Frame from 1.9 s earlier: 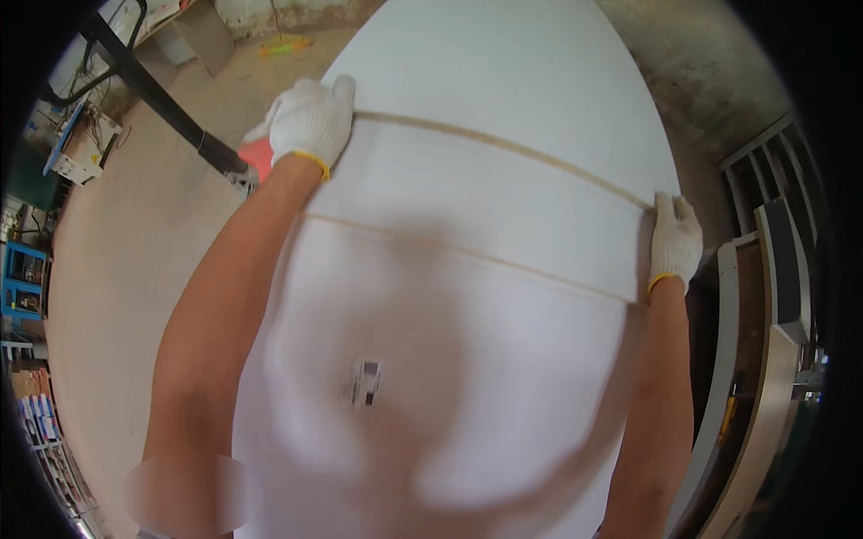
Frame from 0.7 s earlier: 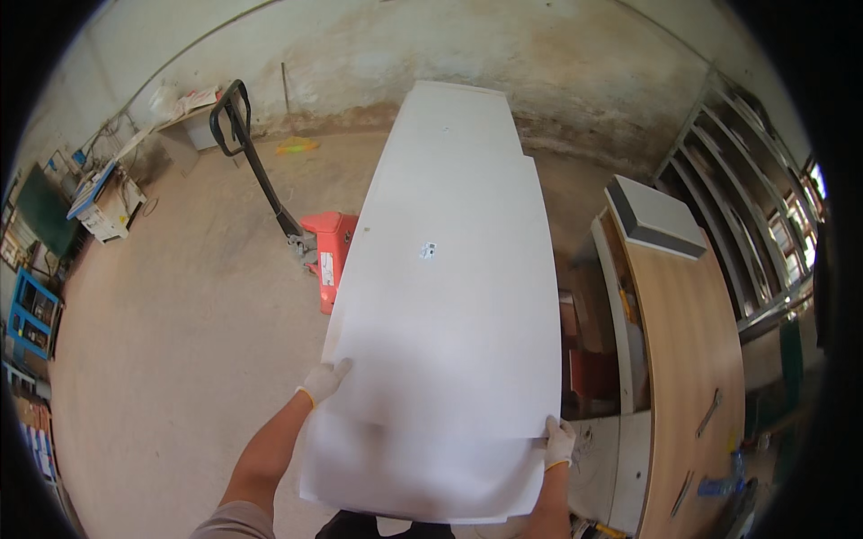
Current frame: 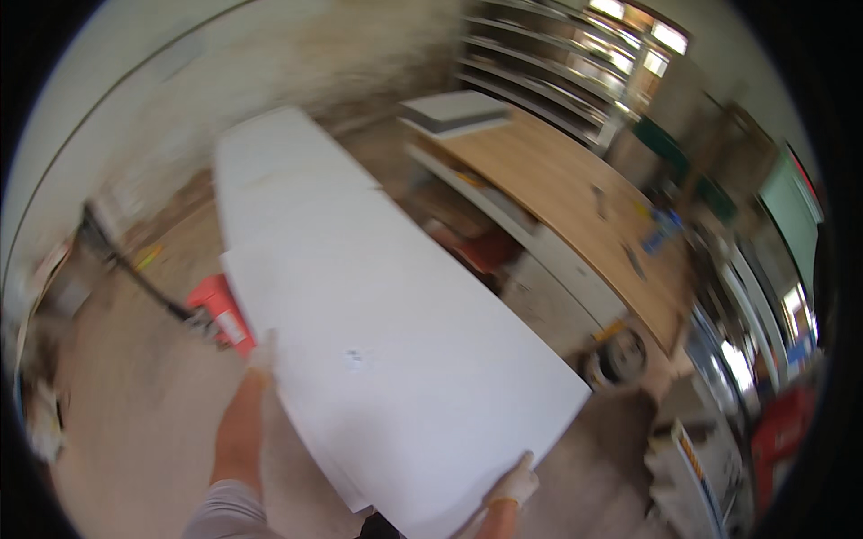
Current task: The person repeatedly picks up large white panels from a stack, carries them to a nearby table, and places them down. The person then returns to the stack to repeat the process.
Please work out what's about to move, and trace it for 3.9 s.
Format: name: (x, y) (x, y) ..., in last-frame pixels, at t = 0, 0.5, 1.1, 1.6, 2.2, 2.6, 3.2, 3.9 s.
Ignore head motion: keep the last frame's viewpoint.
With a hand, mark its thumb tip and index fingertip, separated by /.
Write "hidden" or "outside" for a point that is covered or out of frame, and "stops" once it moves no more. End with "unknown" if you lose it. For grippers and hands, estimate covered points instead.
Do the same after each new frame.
large white panel: (405, 357) (611, 533) outside outside (726, 505) (732, 532) hidden hidden
left hand: (273, 345)/(265, 329) (307, 443)/(329, 436) (608, 466)/(584, 477) (642, 456)/(610, 465) (655, 497)/(638, 499) (675, 520)/(659, 522) outside (288, 422)/(279, 424)
right hand: (530, 452)/(514, 454) outside unknown

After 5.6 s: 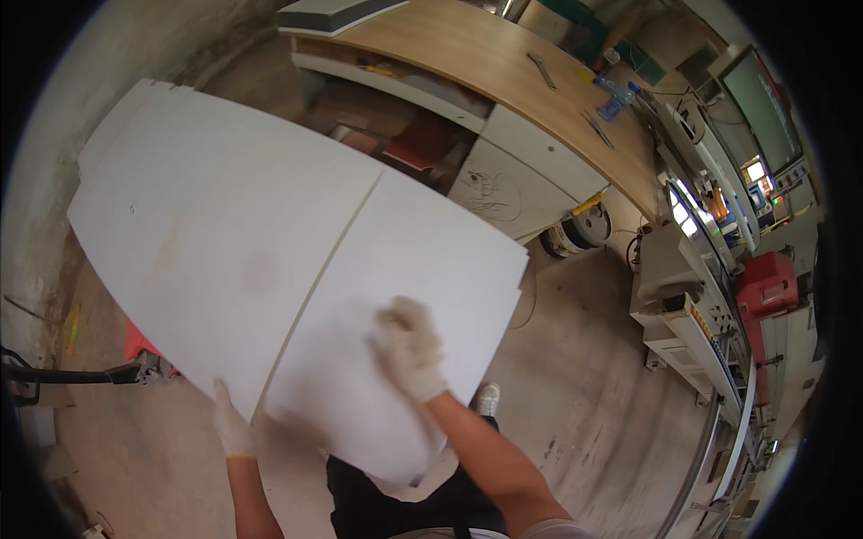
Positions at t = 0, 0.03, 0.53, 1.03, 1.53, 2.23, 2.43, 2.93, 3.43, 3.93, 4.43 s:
large white panel: (216, 236) (225, 240) (315, 286) (313, 311) (294, 289) (298, 294) (301, 299) (333, 303) (328, 310) (325, 303) (309, 296)
yellow air blow gun: (587, 205) (587, 205) (587, 205) (611, 244) (438, 420) (346, 316) (503, 326) (616, 275) (590, 209) (581, 199) (578, 198)
left hand: (216, 379)/(233, 369) (227, 393)/(243, 380) (385, 484)/(397, 489) (435, 469)/(453, 484) (374, 439)/(377, 455) (390, 438)/(385, 432) (376, 445)/(367, 439) (328, 456)/(348, 473) (333, 463)/(338, 482) (343, 451)/(361, 477) (385, 445)/(370, 441)
right hand: (387, 328)/(396, 308) (426, 320)/(436, 300) (551, 214)/(550, 214) (600, 255)/(602, 248) (463, 420)/(466, 409) (367, 321)/(384, 316) (506, 336)/(511, 331) (601, 284)/(594, 286) (578, 205)/(570, 204) (578, 197)/(578, 201) (507, 347)/(499, 347)

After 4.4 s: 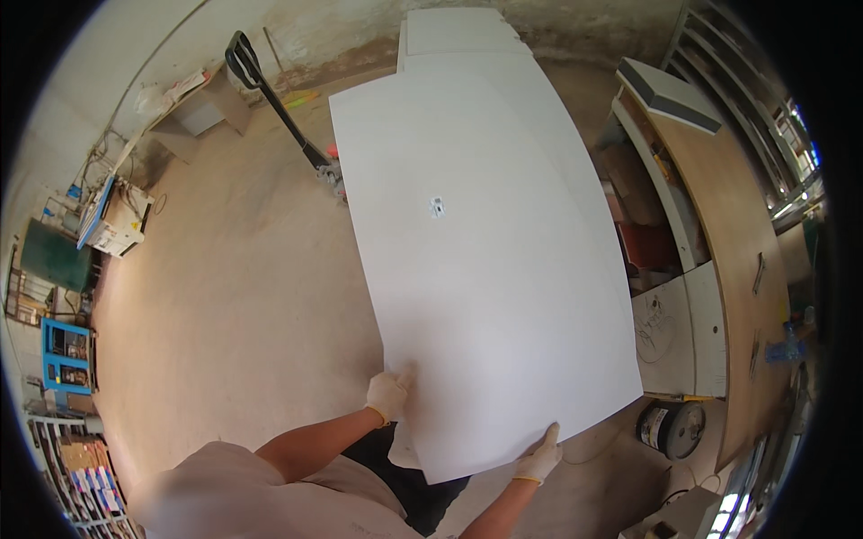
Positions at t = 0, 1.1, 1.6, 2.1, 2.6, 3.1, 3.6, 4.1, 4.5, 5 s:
large white panel: (485, 256) outside outside outside outside outside outside hidden hidden hidden
large white panel: hidden hidden (543, 234) (543, 234) (543, 234) (543, 234) (543, 234) (543, 234) (543, 234) (509, 231)
left hand: (412, 386)/(407, 374) (477, 384)/(489, 387) (596, 528)/(579, 496) outside/(610, 519) outside outside outside outside (418, 375)/(398, 382) (427, 364)/(407, 378)
right hand: (556, 427)/(549, 423) outside outside outside outside outside outside outside outside/(536, 536) (614, 361)/(635, 358)

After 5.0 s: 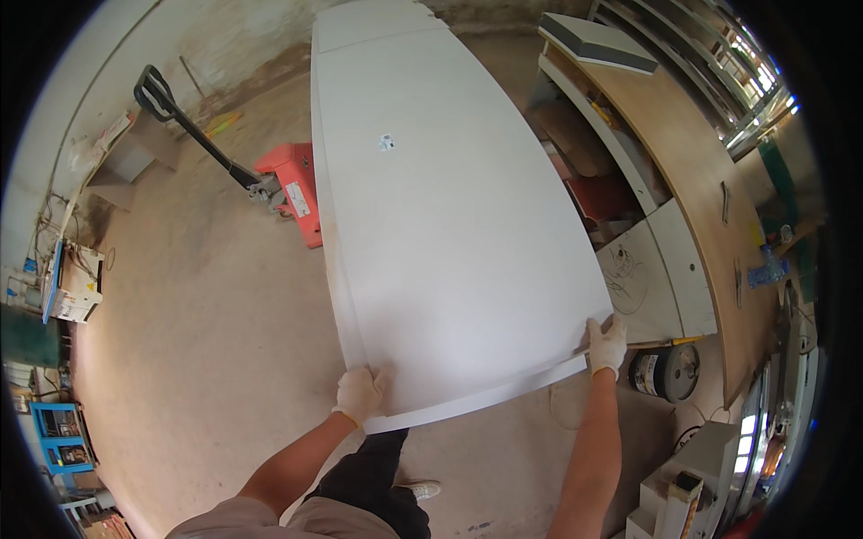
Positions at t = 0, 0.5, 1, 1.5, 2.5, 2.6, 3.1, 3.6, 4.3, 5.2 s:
large white panel: (445, 209) (450, 255) (472, 402) outside outside outside outside outside hidden hidden
small rectangular white panel: hidden hidden hidden hidden hidden hidden hidden hidden (486, 308) (476, 337)
left hand: (391, 369)/(376, 387) (395, 439)/(392, 425) (301, 287)/(306, 308) (395, 361)/(417, 361) (636, 520)/(607, 511) (639, 522)/(609, 512) outside outside (395, 397)/(372, 394) (370, 319)/(350, 315)
right hand: (591, 322)/(613, 314) (539, 415)/(528, 409) outside outside outside outside outside outside (537, 537)/(564, 530) (454, 420)/(460, 421)

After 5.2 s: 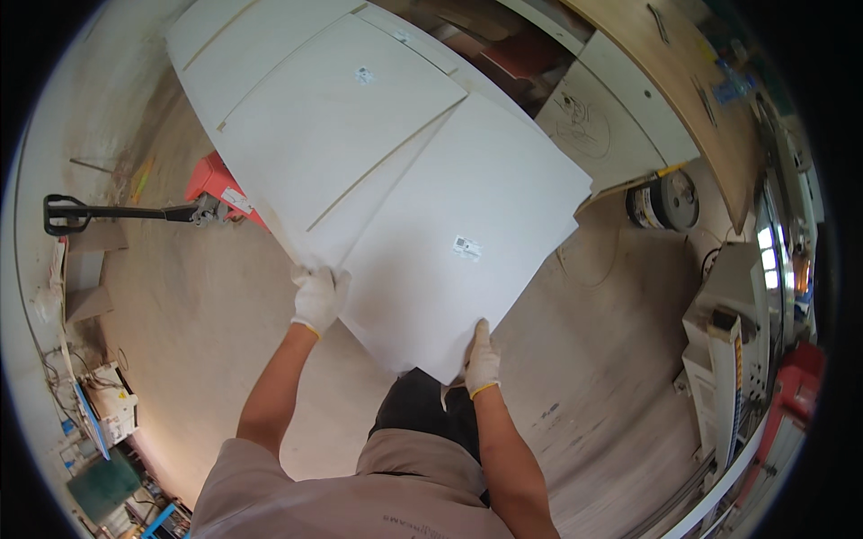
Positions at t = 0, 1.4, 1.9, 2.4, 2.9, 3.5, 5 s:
small rectangular white panel: (452, 243) (710, 374) (730, 330) (749, 298) (753, 329) (743, 370) hidden
left hand: (346, 275)/(329, 280) (652, 345)/(628, 323) (710, 222)/(707, 247) (723, 226)/(701, 238) (745, 283)/(724, 288) (755, 343)/(736, 340) (307, 230)/(298, 242)
right hand: (470, 328)/(478, 326) (667, 443)/(654, 440) (703, 388)/(694, 382) (741, 354)/(739, 363) (748, 375)/(741, 376) (743, 398)/(737, 395) (522, 143)/(526, 122)

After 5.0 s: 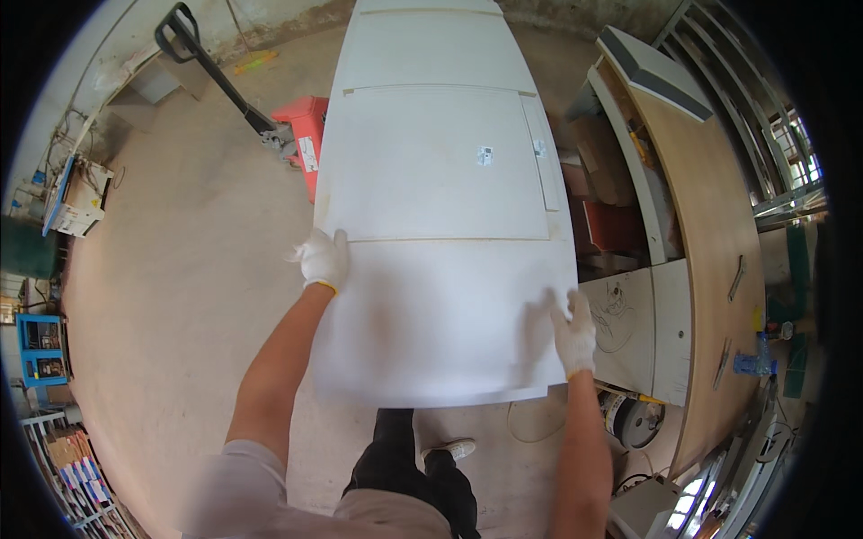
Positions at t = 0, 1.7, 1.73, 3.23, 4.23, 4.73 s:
squarish white panel: (445, 317) (576, 467) (580, 473) (620, 521) stops
left hand: (343, 236)/(328, 237) (489, 491)/(469, 459) (500, 492)/(475, 462) (622, 411)/(613, 387) (624, 361)/(611, 352) (629, 366)/(613, 367)
right hand: (557, 307)/(573, 293) outside outside outside outside outside

